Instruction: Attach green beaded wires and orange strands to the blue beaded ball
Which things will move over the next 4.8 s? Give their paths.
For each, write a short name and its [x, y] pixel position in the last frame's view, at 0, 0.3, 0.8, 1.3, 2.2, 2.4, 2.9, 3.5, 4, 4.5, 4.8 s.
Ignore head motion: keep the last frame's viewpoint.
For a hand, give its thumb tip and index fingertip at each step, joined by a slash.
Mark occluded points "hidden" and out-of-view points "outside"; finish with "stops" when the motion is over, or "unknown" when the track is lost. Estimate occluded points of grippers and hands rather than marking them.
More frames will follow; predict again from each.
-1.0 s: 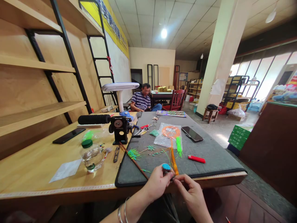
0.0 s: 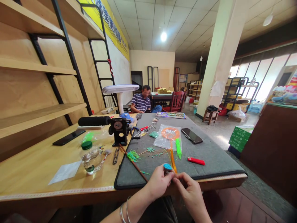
blue beaded ball: [168, 167] [168, 167] [167, 166] [168, 166] [175, 174] [172, 173] [172, 180] [172, 184] [173, 184] stops
left hand: [176, 172]/[174, 176] [177, 172]/[174, 176] [177, 170]/[174, 174] [177, 170]/[174, 173] [175, 180]/[178, 182] [176, 178]/[177, 180] [184, 188]/[182, 188] [177, 187]/[179, 191] stops
right hand: [174, 178]/[173, 183] [174, 179]/[172, 182] [175, 177]/[173, 181] [174, 176]/[172, 180] [179, 159]/[178, 162] [183, 164]/[181, 165] [187, 186]/[184, 183] [187, 196]/[186, 183] [186, 196]/[184, 184] stops

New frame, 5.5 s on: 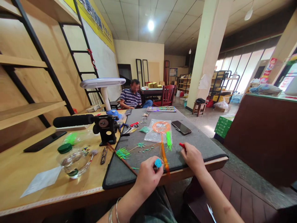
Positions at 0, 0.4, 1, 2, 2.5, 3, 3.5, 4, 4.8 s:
blue beaded ball: [158, 164] [164, 172] [166, 174] [164, 172] [163, 170] [156, 163] [154, 161] [159, 157] [163, 160]
red lighter: [182, 146] [180, 180] [179, 180] [185, 172] [184, 175] [180, 148] [184, 150] stops
thin green-tipped wire: [172, 172] [172, 170] [173, 172] [172, 172] [171, 171] [167, 164] [164, 165] hidden hidden
left hand: [161, 165]/[164, 168] [165, 173]/[169, 172] [165, 175]/[170, 175] [165, 173]/[169, 175] [167, 173]/[170, 175] [165, 167]/[161, 168] [167, 164]/[161, 167] [162, 160]/[163, 163] [167, 164]/[167, 165]
right hand: [184, 150]/[182, 152] [181, 168]/[176, 186] [178, 168]/[177, 185] [182, 171]/[175, 172] [174, 171]/[174, 170] [180, 149]/[180, 148] [166, 163]/[165, 166] [169, 160]/[170, 165] [169, 161]/[170, 165]

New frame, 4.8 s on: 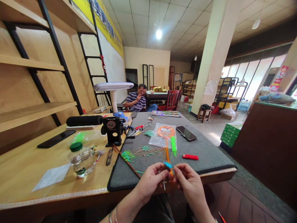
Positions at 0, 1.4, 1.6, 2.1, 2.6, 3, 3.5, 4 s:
blue beaded ball: [168, 166] [160, 171] [160, 173] [160, 175] [160, 175] [161, 176] [161, 175] [163, 178]
left hand: [172, 170]/[172, 171] [172, 174]/[168, 180] [172, 177]/[168, 182] [171, 178]/[168, 186] [171, 179]/[168, 186] [172, 179]/[168, 187] [172, 179]/[168, 184] [173, 180]/[171, 186]
right hand: [174, 168]/[175, 171] [171, 179]/[173, 188] [171, 182]/[172, 192] [170, 183]/[171, 192] [170, 182]/[171, 191] [169, 182]/[171, 191] [171, 181]/[173, 190] [173, 178]/[174, 188]

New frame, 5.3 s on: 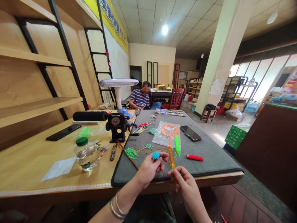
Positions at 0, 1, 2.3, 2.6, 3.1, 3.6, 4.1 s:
blue beaded ball: [156, 156] [155, 146] [151, 147] [148, 148] [150, 150] [145, 145] [140, 146]
thin green-tipped wire: [170, 172] [165, 169] [164, 159] [162, 164] [163, 165] [157, 171] [156, 172]
left hand: [166, 157]/[168, 156] [165, 147]/[163, 150] [160, 150]/[160, 153] [152, 151]/[153, 152] [152, 152]/[152, 153] [154, 147]/[152, 149] [151, 145]/[149, 150]
right hand: [174, 168]/[172, 175] [165, 160]/[166, 166] [164, 159]/[168, 165] [163, 161]/[166, 167] [164, 162]/[166, 168] [162, 161]/[162, 166] [162, 161]/[162, 166]

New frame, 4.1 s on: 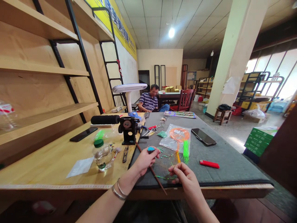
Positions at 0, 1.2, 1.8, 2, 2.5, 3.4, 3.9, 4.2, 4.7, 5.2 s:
blue beaded ball: [151, 150] [157, 161] [157, 162] [157, 162] [159, 164] [167, 167] [165, 165] stops
thin green-tipped wire: [168, 177] [169, 173] [169, 173] [169, 172] [172, 167] [179, 167] [180, 171] [178, 175] stops
left hand: [162, 149]/[159, 153] [169, 160]/[168, 164] [169, 160]/[168, 164] [169, 161]/[168, 164] [174, 164]/[171, 165] [179, 168]/[178, 168] [179, 169]/[177, 169] [180, 170]/[177, 170] stops
right hand: [174, 166]/[174, 172] [170, 169]/[171, 174] [170, 168]/[171, 174] [171, 168]/[171, 173] [173, 166]/[174, 173] [183, 163]/[183, 168] [182, 168]/[183, 173] [178, 175]/[181, 181] stops

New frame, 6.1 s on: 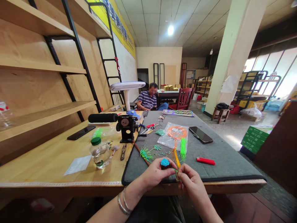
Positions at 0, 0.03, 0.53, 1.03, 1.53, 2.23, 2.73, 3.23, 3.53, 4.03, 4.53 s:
blue beaded ball: [165, 163] [165, 163] [166, 165] [161, 156] [174, 173] [166, 164] [168, 166] [169, 167] [173, 173] [176, 180] [171, 170]
thin green-tipped wire: [176, 172] [176, 172] [177, 170] [175, 167] [180, 171] [180, 170] [180, 171] [183, 170] [182, 171] stops
left hand: [179, 172]/[177, 170] [179, 172]/[178, 170] [178, 170]/[177, 169] [170, 160]/[169, 161] [180, 173]/[183, 168] [178, 170]/[178, 168] [179, 170]/[178, 170] [177, 170]/[178, 170] [179, 173]/[181, 174] [179, 177]/[184, 178] [179, 171]/[179, 174]
right hand: [176, 173]/[180, 178] [176, 173]/[180, 178] [176, 169]/[179, 175] [179, 170]/[183, 177] [180, 167]/[183, 175] [179, 169]/[181, 175] [182, 173]/[182, 176] [187, 172]/[188, 175] [182, 171]/[183, 178] [182, 172]/[181, 180] [183, 172]/[181, 174]

